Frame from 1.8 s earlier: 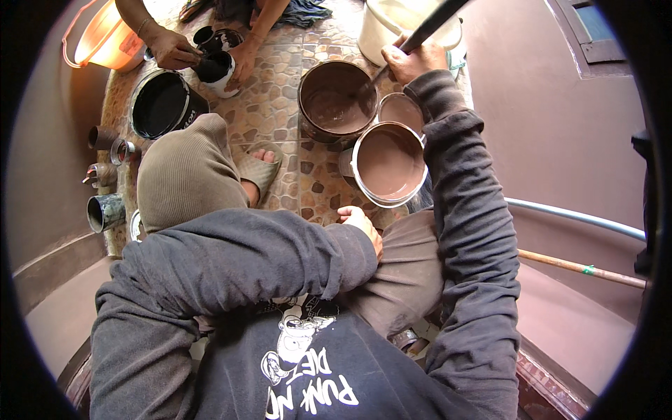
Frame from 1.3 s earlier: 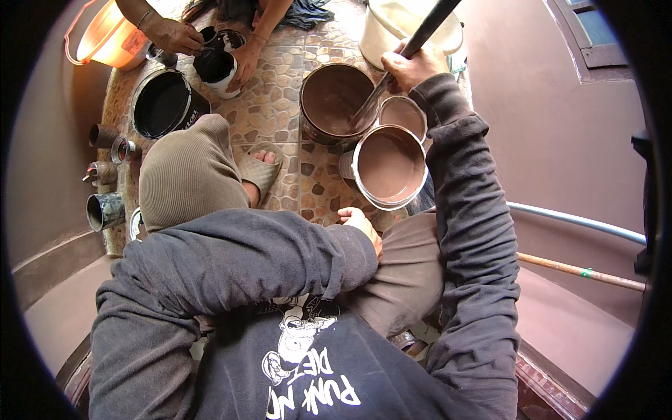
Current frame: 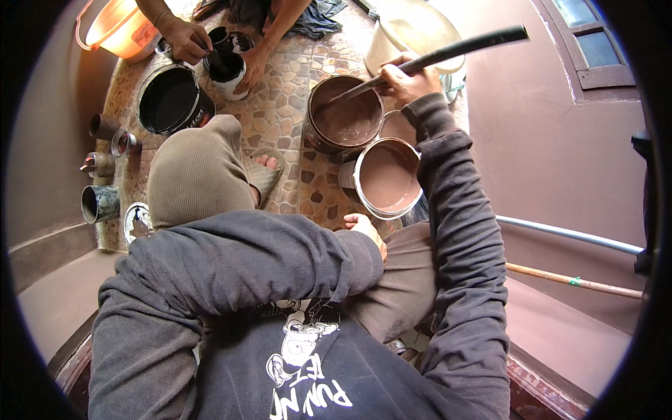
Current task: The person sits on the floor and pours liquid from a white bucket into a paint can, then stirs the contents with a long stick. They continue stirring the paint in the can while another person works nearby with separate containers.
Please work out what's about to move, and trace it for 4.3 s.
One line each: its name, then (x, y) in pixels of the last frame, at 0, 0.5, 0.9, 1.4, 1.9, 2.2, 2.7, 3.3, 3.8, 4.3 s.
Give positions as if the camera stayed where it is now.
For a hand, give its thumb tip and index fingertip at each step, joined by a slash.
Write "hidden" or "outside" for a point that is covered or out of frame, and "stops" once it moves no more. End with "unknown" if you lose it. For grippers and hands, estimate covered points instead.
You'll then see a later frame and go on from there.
long stirring stick with black handle: (399, 71) (414, 78) (461, 100) (497, 137) (504, 141) (501, 141) (495, 139) (492, 135) (488, 133) (487, 132)
left hand: (365, 262)/(357, 251) (367, 261)/(357, 253) (362, 266)/(358, 255) (349, 268)/(353, 259) (347, 270)/(346, 261) (345, 271)/(343, 263) (341, 273)/(338, 262) stops
right hand: (385, 67)/(387, 72) (396, 76)/(402, 79) (484, 86)/(480, 91) (566, 151)/(553, 148) (573, 162)/(561, 156) (570, 160)/(558, 154) (558, 151)/(547, 146) (548, 142)/(538, 138) (541, 138)/(532, 135) unknown

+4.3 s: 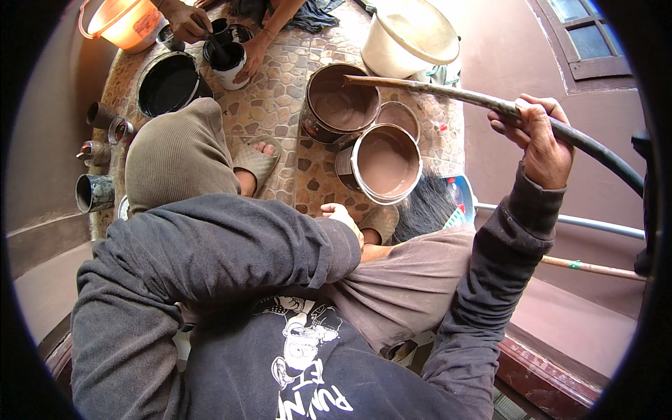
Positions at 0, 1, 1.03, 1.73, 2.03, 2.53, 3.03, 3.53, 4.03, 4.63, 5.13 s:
long stirring stick with black handle: (482, 104) (479, 100) (479, 100) (474, 98) (471, 97) (432, 87) (415, 81) (408, 71) (406, 74) (400, 69) (402, 66)
left hand: (341, 254)/(333, 245) (340, 256)/(334, 247) (340, 256)/(334, 247) (342, 257)/(338, 248) (341, 256)/(337, 247) (340, 259)/(336, 248) (349, 255)/(341, 244) (353, 255)/(344, 244) (354, 254)/(345, 242) (356, 254)/(349, 244) (360, 256)/(353, 244)

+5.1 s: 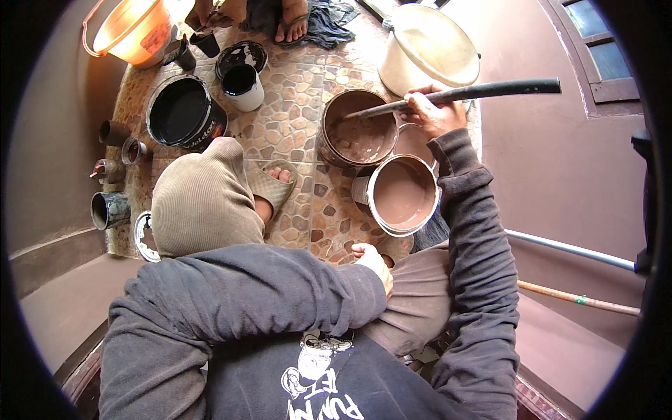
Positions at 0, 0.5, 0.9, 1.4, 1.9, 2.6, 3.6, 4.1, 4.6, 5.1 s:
long stirring stick with black handle: (422, 101) (434, 100) (432, 99) (439, 101) (437, 107) (511, 167) (489, 191) (486, 204) (487, 206) (482, 197)
left hand: (372, 291)/(367, 279) (375, 291)/(368, 279) (374, 292)/(367, 280) (375, 290)/(367, 278) (375, 292)/(367, 280) (368, 293)/(366, 282) (357, 293)/(358, 283) (360, 300)/(360, 288) (366, 299)/(368, 287) (367, 303)/(369, 291)
right hand: (412, 96)/(412, 100) (422, 96)/(425, 101) (420, 97)/(422, 100) (420, 97)/(423, 104) (418, 103)/(422, 109) (554, 181)/(550, 173) (510, 192)/(507, 188) (512, 204)/(509, 208) (539, 228)/(531, 230) (538, 227)/(530, 227)

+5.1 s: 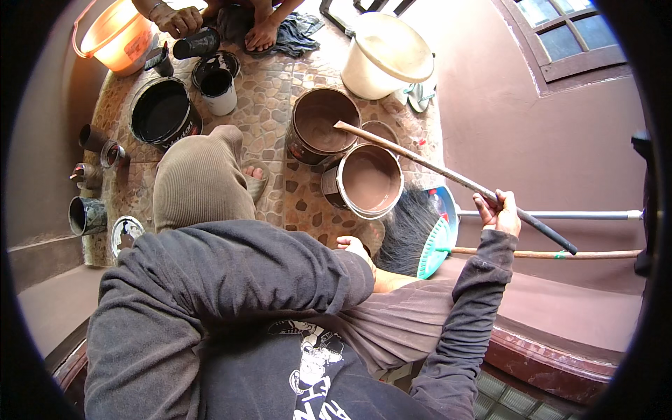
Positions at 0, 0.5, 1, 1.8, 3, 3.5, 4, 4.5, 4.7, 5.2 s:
long stirring stick with black handle: (445, 172) (450, 170) (459, 187) (454, 186) (465, 205) (456, 110) (415, 91) (405, 91) (383, 98) (380, 103)
left hand: (348, 286)/(348, 275) (383, 292)/(377, 286) (368, 287)/(361, 282) (346, 287)/(337, 281) (350, 281)/(346, 276) (351, 291)/(348, 283) (354, 287)/(352, 279) (356, 292)/(350, 285) (360, 281)/(354, 278) (348, 283)/(342, 278)
right hand: (503, 191)/(496, 193) (511, 190)/(503, 190) (459, 179)/(458, 183) (460, 177)/(460, 182) (523, 212)/(517, 215) (507, 102)/(502, 110) (417, 77)/(418, 83) (387, 87)/(391, 94) (360, 97)/(367, 101) (364, 98)/(367, 101)

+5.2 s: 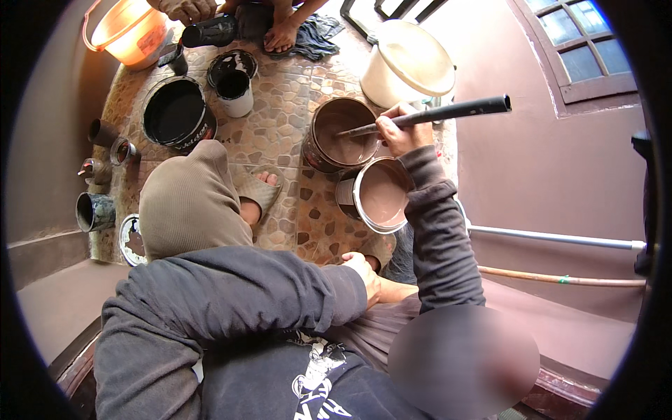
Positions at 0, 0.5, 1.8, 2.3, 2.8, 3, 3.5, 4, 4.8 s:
long stirring stick with black handle: (404, 121) (412, 131) (453, 164) (458, 173) (462, 181) (491, 208) (466, 208) (467, 209) (467, 220)
left hand: (359, 296)/(354, 290) (354, 288)/(351, 281) (387, 283)/(382, 276) (351, 285)/(343, 281) (353, 287)/(345, 284) (353, 290)/(344, 286) (343, 282)/(335, 279) (352, 290)/(346, 281) (350, 289)/(345, 282)
right hand: (388, 114)/(390, 117) (387, 126)/(390, 129) (491, 173)/(486, 175) (503, 192)/(498, 196) (509, 199)/(504, 203) (540, 226)/(535, 230) (464, 199)/(463, 203) (472, 199)/(471, 205) (509, 222)/(504, 226)

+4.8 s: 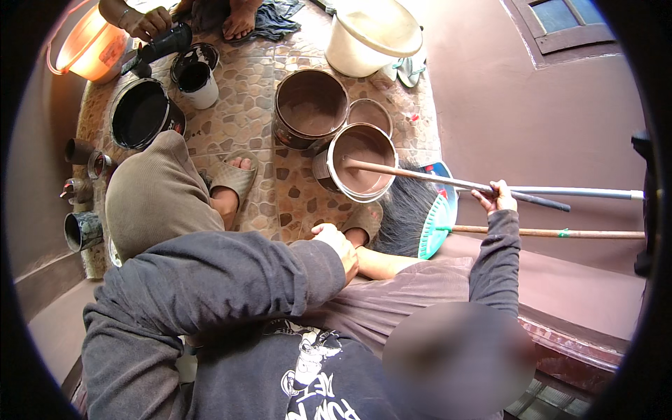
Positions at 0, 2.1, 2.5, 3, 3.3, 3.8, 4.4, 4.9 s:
long stirring stick with black handle: (454, 182) (440, 118) (410, 137) (398, 152) (404, 161) (419, 168) (422, 171) (413, 174)
left hand: (336, 267)/(329, 260) (347, 261)/(341, 254) (344, 168)/(347, 112) (337, 161)/(349, 116) (336, 159)/(343, 119) (325, 144)/(332, 109) (319, 135)/(323, 106) (304, 83)/(301, 96)
right hand: (498, 180)/(493, 185) (486, 116)/(474, 122) (451, 141)/(443, 147) (442, 165)/(433, 168) (450, 176)/(440, 178) (469, 187)/(461, 186) (476, 191)/(465, 190) (460, 208)/(459, 203)

